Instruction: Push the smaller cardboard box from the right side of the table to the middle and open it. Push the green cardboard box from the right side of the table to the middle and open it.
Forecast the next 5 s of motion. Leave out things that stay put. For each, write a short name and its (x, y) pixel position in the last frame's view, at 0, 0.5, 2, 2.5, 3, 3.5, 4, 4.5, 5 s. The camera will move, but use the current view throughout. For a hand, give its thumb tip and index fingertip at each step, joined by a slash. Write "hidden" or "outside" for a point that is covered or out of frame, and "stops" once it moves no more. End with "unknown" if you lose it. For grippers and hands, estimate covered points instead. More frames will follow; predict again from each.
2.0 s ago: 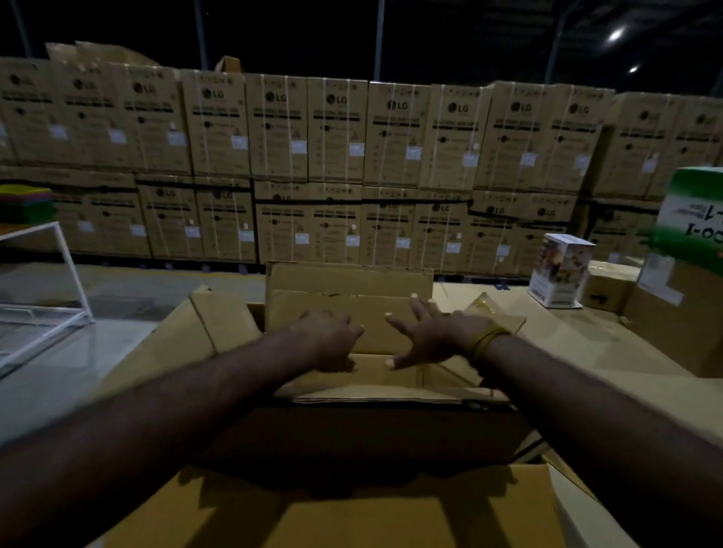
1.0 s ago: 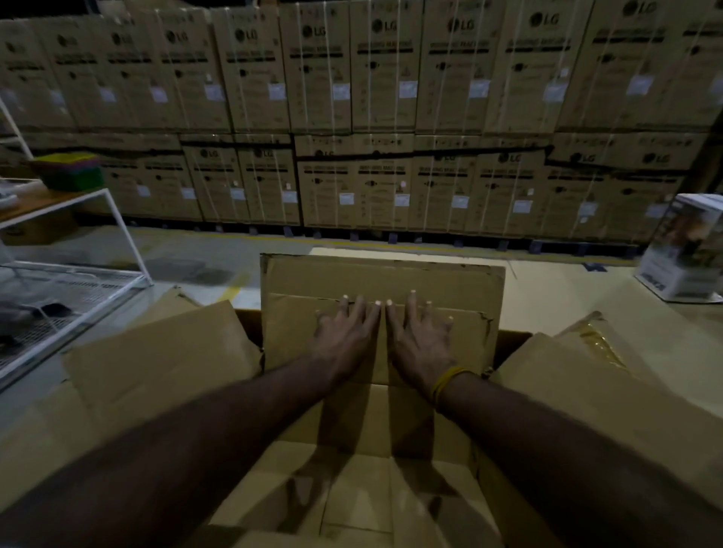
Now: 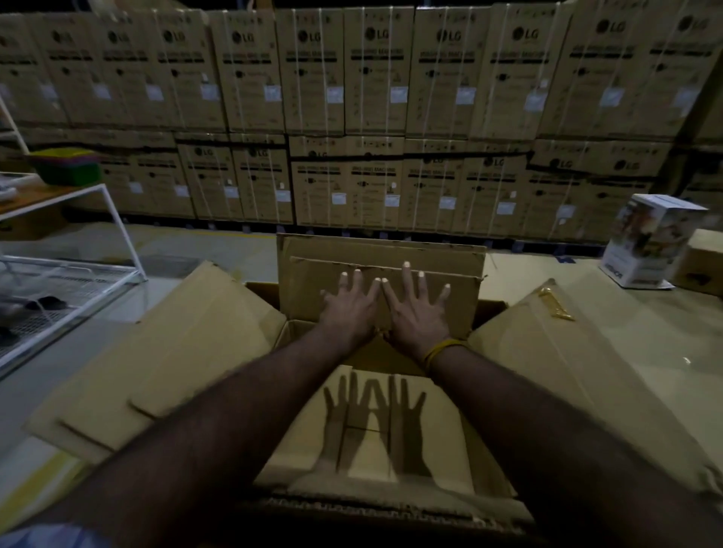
open brown cardboard box: (371, 395) (397, 353) stops
left hand: (374, 329)/(377, 276) (420, 382)/(424, 309) outside outside outside outside outside outside outside
right hand: (381, 330)/(385, 275) (426, 385)/(431, 310) outside outside outside outside outside outside outside

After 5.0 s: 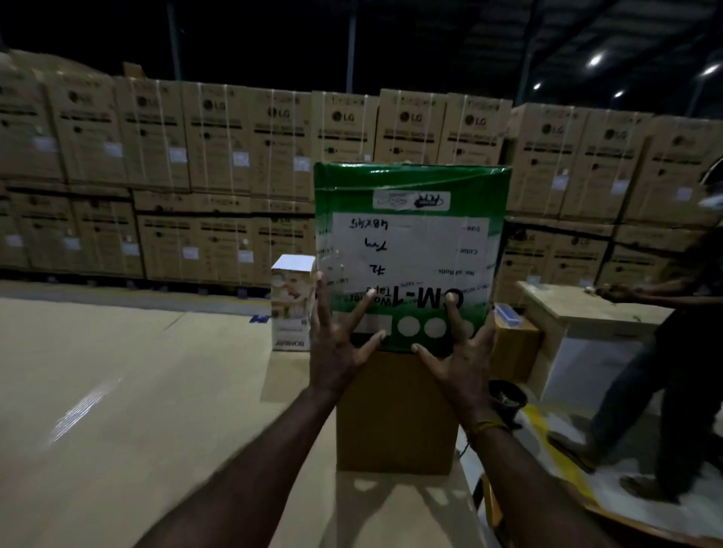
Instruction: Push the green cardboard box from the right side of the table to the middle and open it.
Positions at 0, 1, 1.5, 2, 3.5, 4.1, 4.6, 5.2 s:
green and white CM-1 tape box: (409, 260) (217, 320) (8, 540) outside (109, 508) (146, 468) (127, 481) outside
left hand: (384, 330)/(369, 287) outside outside outside outside outside/(30, 451) outside/(6, 472) outside
right hand: (415, 344)/(453, 296) outside/(125, 537) outside outside outside/(34, 446) (6, 527)/(83, 469) outside/(64, 484) outside

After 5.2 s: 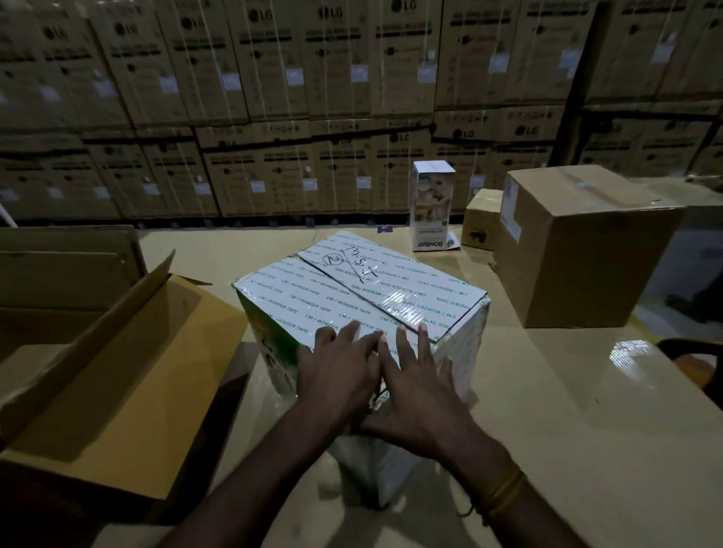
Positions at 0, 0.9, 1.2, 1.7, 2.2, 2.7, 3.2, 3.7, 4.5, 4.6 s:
green and white CM-1 tape box: (364, 345) (347, 395) (347, 398) (354, 399) (355, 386) (358, 346) (359, 354) (356, 388) (320, 470) (319, 490)
left hand: (374, 347)/(380, 323) (442, 420)/(443, 362) (352, 371)/(350, 338) (346, 368)/(340, 332) (348, 319)/(330, 273) (344, 286)/(332, 257) (346, 287)/(334, 265) (329, 341)/(323, 336) (291, 397)/(277, 371) (289, 443)/(279, 420)
right hand: (345, 423)/(379, 331) (483, 420)/(446, 367) (418, 384)/(424, 349) (373, 356)/(394, 327) (360, 315)/(377, 262) (369, 296)/(371, 255) (360, 290)/(363, 259) (361, 343)/(358, 324) (373, 407)/(369, 346) (396, 452)/(375, 392)

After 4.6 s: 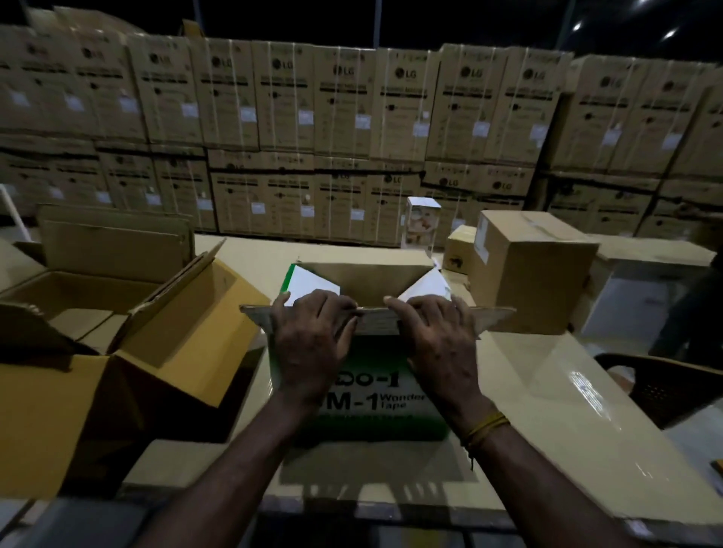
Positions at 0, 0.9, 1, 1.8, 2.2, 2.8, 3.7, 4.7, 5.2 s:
green and white CM-1 tape box: (364, 345) (372, 341) (369, 338) (364, 336) (366, 336) (366, 338) (379, 335) (390, 329) (401, 319)
left hand: (352, 314)/(346, 303) (364, 389)/(360, 324) (359, 393)/(357, 326) (424, 327)/(416, 311) (424, 330)/(418, 305) (426, 310)/(405, 288) (485, 300)/(488, 290) (351, 311)/(322, 283) (318, 263)/(312, 232)
right hand: (405, 333)/(397, 295) (386, 394)/(389, 341) (383, 389)/(387, 339) (413, 318)/(420, 297) (415, 320)/(422, 296) (416, 323)/(423, 299) (491, 307)/(517, 271) (340, 329)/(325, 283) (313, 259)/(316, 220)

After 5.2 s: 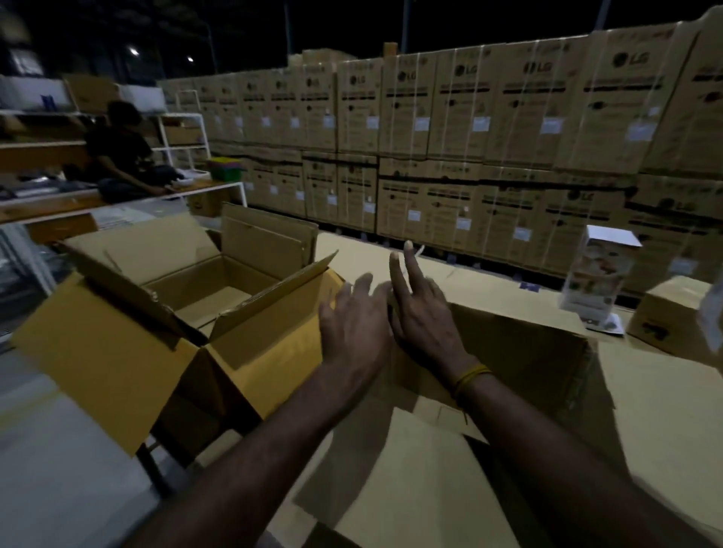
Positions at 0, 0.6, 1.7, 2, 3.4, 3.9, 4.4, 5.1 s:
green and white CM-1 tape box: (486, 424) (448, 419) (427, 425) (435, 444) hidden hidden (101, 206) (105, 218)
left hand: (386, 310)/(388, 269) (321, 340)/(326, 326) (383, 435)/(390, 405) (377, 446)/(383, 414) unknown
right hand: (384, 302)/(397, 254) (320, 361)/(317, 341) (537, 504)/(557, 460) (541, 520)/(559, 486) unknown

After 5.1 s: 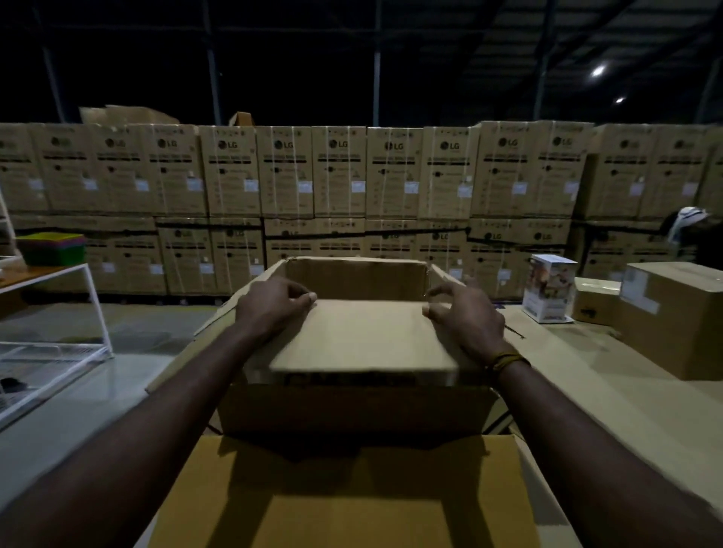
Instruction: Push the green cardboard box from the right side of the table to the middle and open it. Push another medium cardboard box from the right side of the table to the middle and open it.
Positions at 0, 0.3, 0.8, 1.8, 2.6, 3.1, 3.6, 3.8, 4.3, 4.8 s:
green and white CM-1 tape box: (356, 322) (358, 350) (356, 351) (461, 369) hidden hidden hidden hidden hidden hidden
taped medium brown cardboard box: (676, 316) (676, 316) (676, 316) (676, 316) (676, 316) (676, 316) (676, 316) (676, 316) outside outside
left hand: (314, 296)/(308, 298) (328, 346)/(322, 352) (401, 370)/(392, 354) outside/(720, 417) outside outside outside outside outside outside
right hand: (423, 315)/(430, 298) (425, 349)/(428, 345) (428, 369)/(429, 356) outside outside outside outside outside outside outside

